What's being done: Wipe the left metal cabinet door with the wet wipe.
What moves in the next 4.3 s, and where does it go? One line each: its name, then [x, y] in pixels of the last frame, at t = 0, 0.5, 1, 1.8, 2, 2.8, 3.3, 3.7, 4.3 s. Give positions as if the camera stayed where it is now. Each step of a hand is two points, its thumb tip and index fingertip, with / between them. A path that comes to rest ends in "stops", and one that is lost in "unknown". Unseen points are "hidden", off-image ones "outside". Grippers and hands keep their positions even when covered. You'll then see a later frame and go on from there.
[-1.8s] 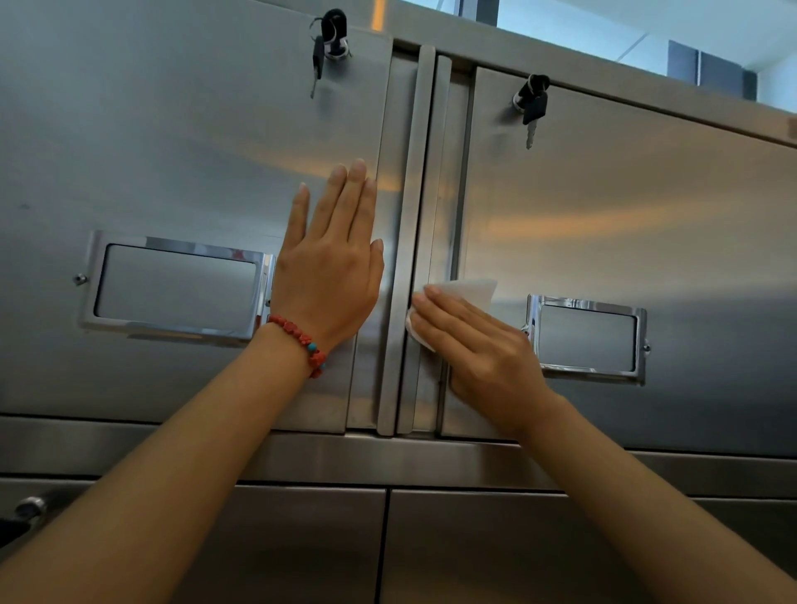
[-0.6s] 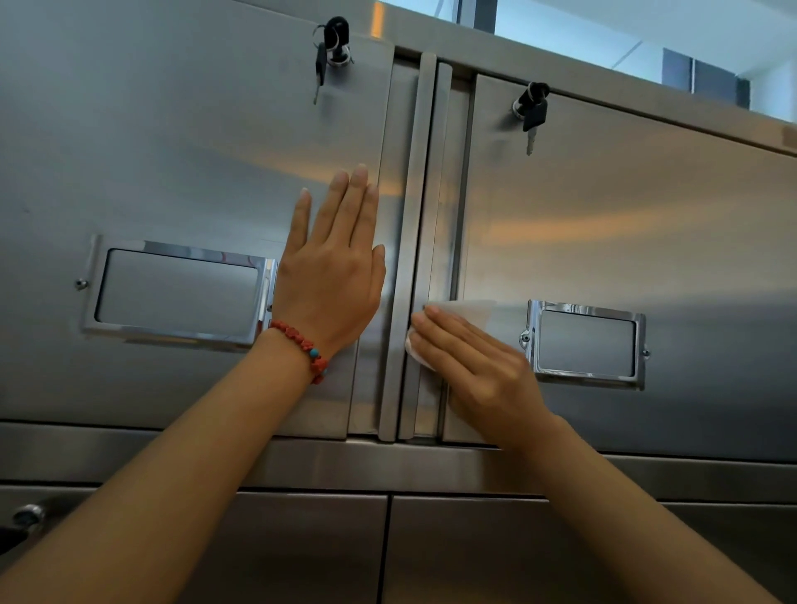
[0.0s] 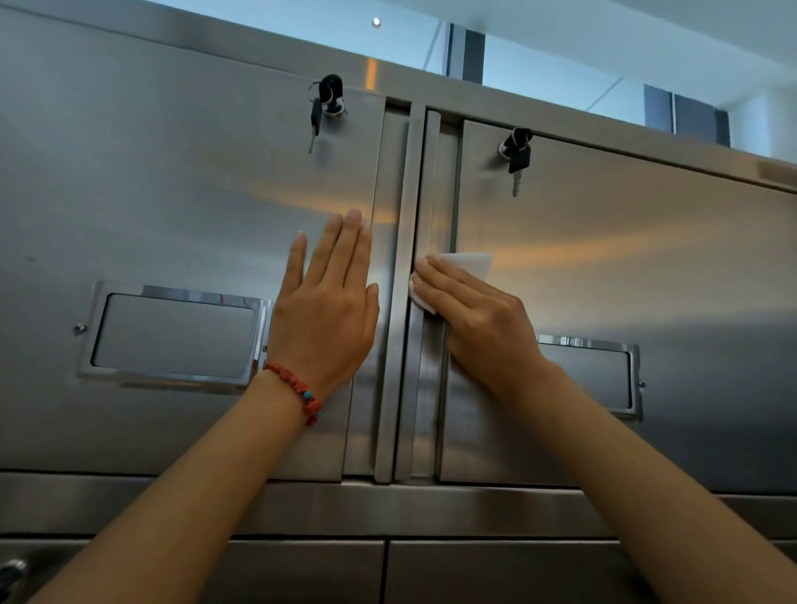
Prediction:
white wet wipe: [450, 274] [449, 275] [450, 260] [450, 254] [453, 234] [456, 221] [454, 205] [455, 209] [456, 198]
right hand: [434, 306]/[419, 276] [432, 314]/[420, 280] [437, 299]/[421, 268] [441, 270]/[422, 254] [446, 252]/[424, 235] [455, 254]/[426, 221] [457, 242]/[427, 208] [456, 245]/[427, 211] [459, 237]/[429, 197]

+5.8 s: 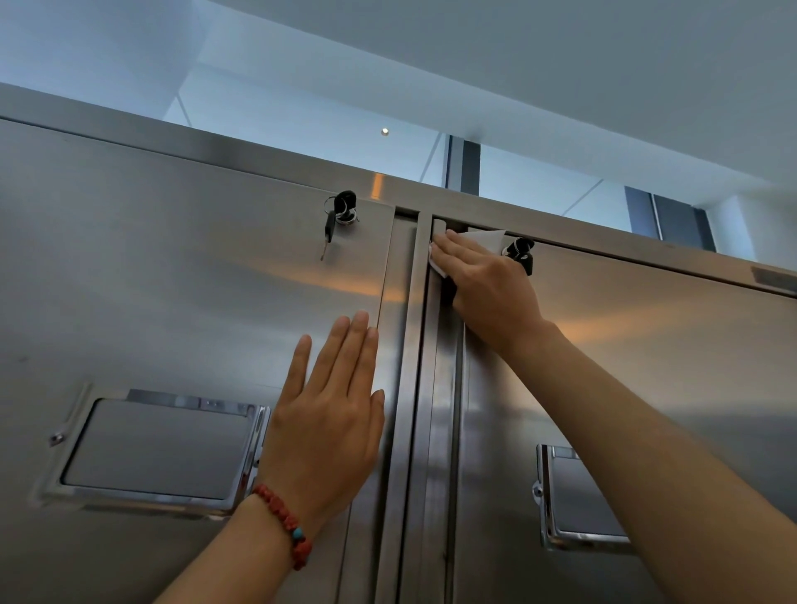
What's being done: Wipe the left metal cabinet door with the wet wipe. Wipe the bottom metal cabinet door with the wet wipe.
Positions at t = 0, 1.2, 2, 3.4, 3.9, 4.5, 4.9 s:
white wet wipe: [464, 247] [456, 389] [449, 515] outside outside outside hidden
left hand: [378, 386]/[364, 332] [380, 383]/[364, 328] [396, 487]/[385, 422] outside outside unknown
right hand: [470, 282]/[438, 247] [438, 424]/[423, 391] [437, 563]/[414, 524] outside outside unknown

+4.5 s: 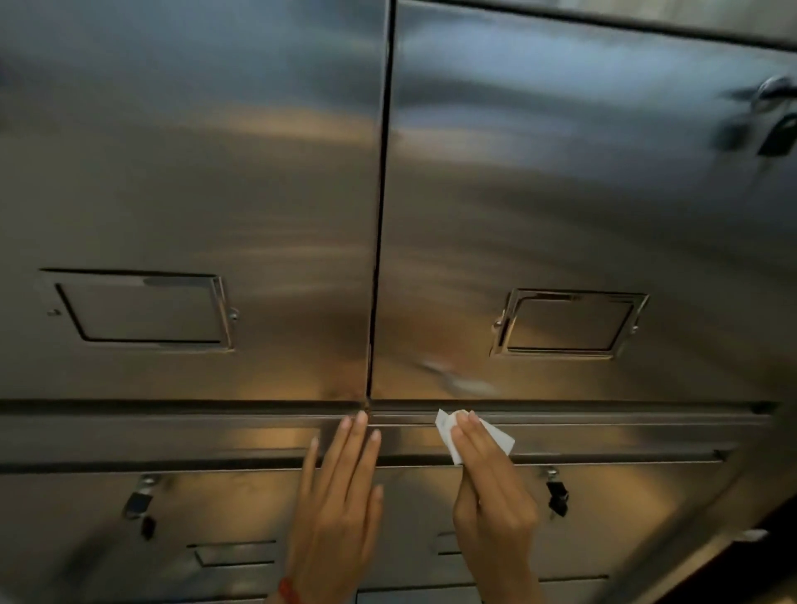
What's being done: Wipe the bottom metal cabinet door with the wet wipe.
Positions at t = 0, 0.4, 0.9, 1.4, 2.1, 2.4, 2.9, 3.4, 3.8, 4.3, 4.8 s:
white wet wipe: [471, 435] [442, 455] [428, 460] [415, 460] [406, 460] [411, 460] [406, 461] [405, 465] [403, 464] [392, 463] [400, 462]
left hand: [378, 480]/[375, 435] [369, 493]/[363, 459] [363, 504]/[357, 462] [358, 503]/[352, 461] [359, 491]/[353, 455] stops
right hand: [468, 448]/[458, 421] [430, 468]/[430, 449] [420, 471]/[415, 454] [404, 470]/[395, 454] [385, 467]/[385, 452] [391, 467]/[389, 452] [392, 464]/[384, 454] [399, 473]/[384, 457] [394, 471]/[386, 456] [388, 467]/[380, 453] [398, 466]/[386, 451]

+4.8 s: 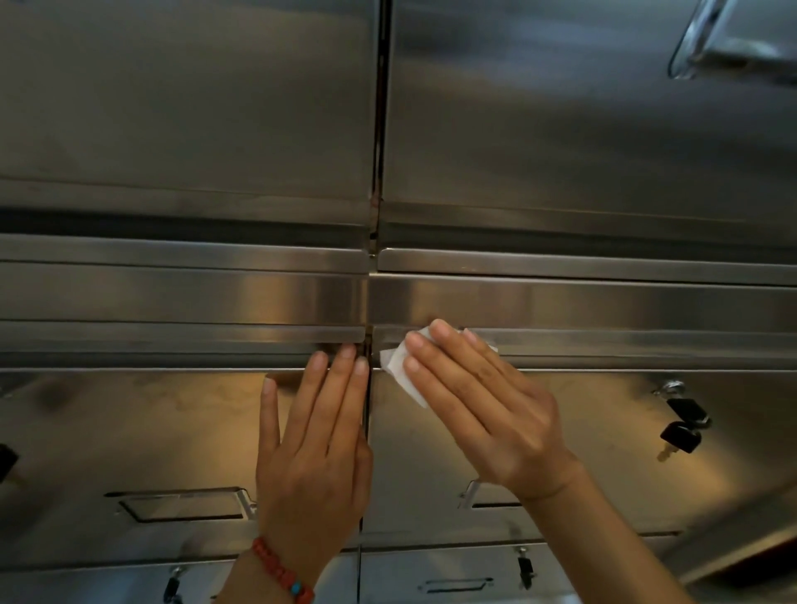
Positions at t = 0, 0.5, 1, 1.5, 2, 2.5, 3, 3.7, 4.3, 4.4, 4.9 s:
white wet wipe: [432, 359] [443, 359] [452, 358] [450, 359] [458, 360] [460, 360] [486, 356] [504, 355] [507, 354] [518, 356] [554, 355]
left hand: [353, 413]/[351, 351] [354, 415]/[351, 352] [358, 415]/[350, 351] [356, 418]/[350, 352] [360, 419]/[349, 351] [382, 430]/[376, 358] [398, 440]/[401, 366] [409, 439]/[408, 365] [414, 438]/[410, 366] [417, 440]/[410, 366] [440, 440]/[441, 362]
right hand: [428, 367]/[408, 339] [434, 369]/[434, 339] [440, 369]/[441, 344] [441, 369]/[437, 345] [446, 369]/[444, 344] [450, 370]/[448, 344] [472, 370]/[472, 350] [492, 369]/[491, 344] [498, 369]/[489, 346] [513, 368]/[506, 346] [536, 369]/[540, 347]

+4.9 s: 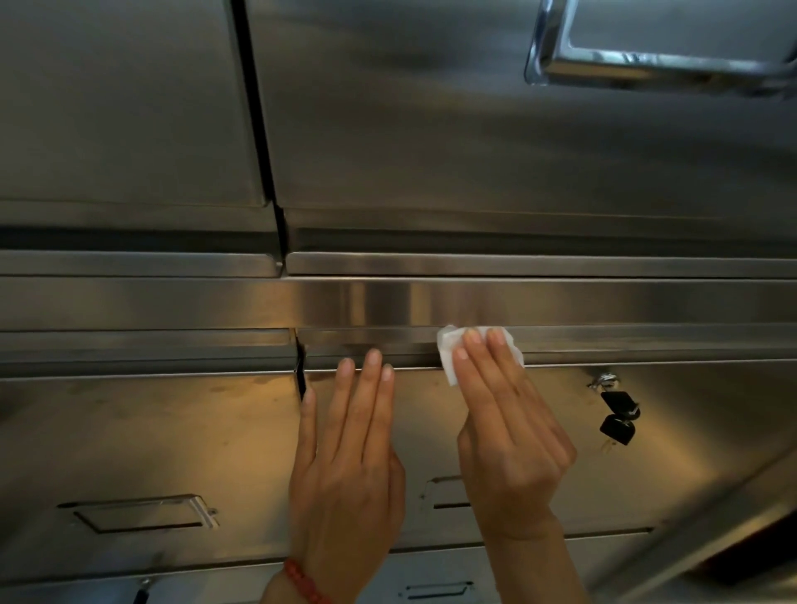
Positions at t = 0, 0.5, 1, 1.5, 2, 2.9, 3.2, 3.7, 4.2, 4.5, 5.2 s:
white wet wipe: [479, 351] [478, 352] [489, 352] [524, 353] [555, 358] [547, 356] [560, 356] [544, 355] [553, 355] [537, 358] [603, 356]
left hand: [379, 439]/[376, 362] [380, 437]/[377, 362] [379, 434]/[379, 360] [388, 433]/[378, 361] stops
right hand: [463, 366]/[466, 344] [465, 366]/[464, 346] [481, 363]/[475, 343] [520, 364]/[512, 342] [532, 367]/[530, 343] [540, 365]/[520, 341] [540, 366]/[535, 342] [527, 367]/[521, 343] [537, 366]/[530, 343] [530, 365]/[512, 344] [602, 367]/[581, 342]

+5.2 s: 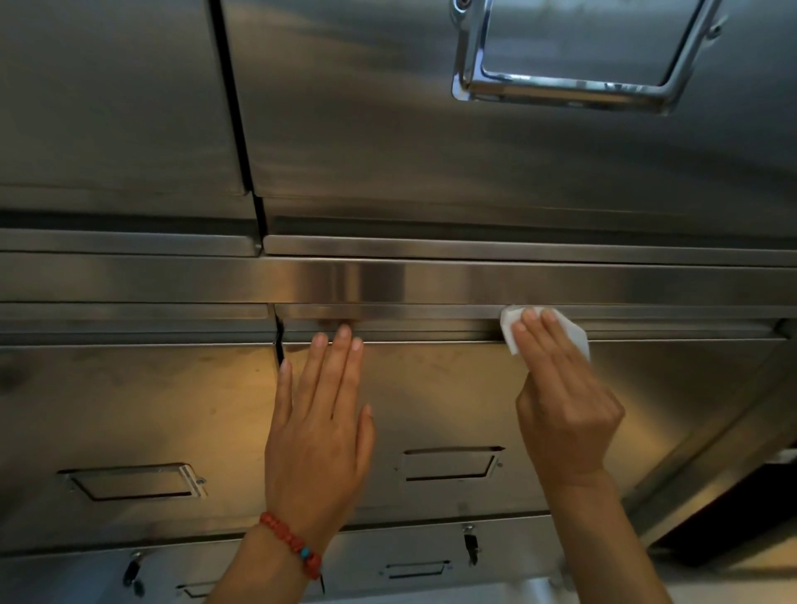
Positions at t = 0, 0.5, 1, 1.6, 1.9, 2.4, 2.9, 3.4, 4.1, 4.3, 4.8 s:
white wet wipe: [543, 331] [577, 332] [496, 331] [403, 331] [455, 331] [516, 332] [596, 332] [629, 333] [620, 331] [644, 331] [635, 330]
left hand: [362, 397]/[349, 336] [364, 399]/[350, 336] [365, 399]/[350, 336] [364, 399]/[351, 338] [363, 398]/[353, 339] [373, 400]/[348, 338] [479, 400]/[463, 334] [517, 405]/[503, 340] [506, 396]/[498, 338] [505, 397]/[500, 337] [511, 395]/[498, 335]
right hand: [543, 341]/[525, 319] [579, 339]/[559, 317] [485, 344]/[473, 317] [399, 340]/[381, 318] [452, 335]/[432, 317] [508, 338]/[494, 320] [578, 342]/[570, 322] [618, 341]/[601, 323] [604, 339]/[600, 320] [628, 338]/[621, 319] [613, 336]/[607, 320]

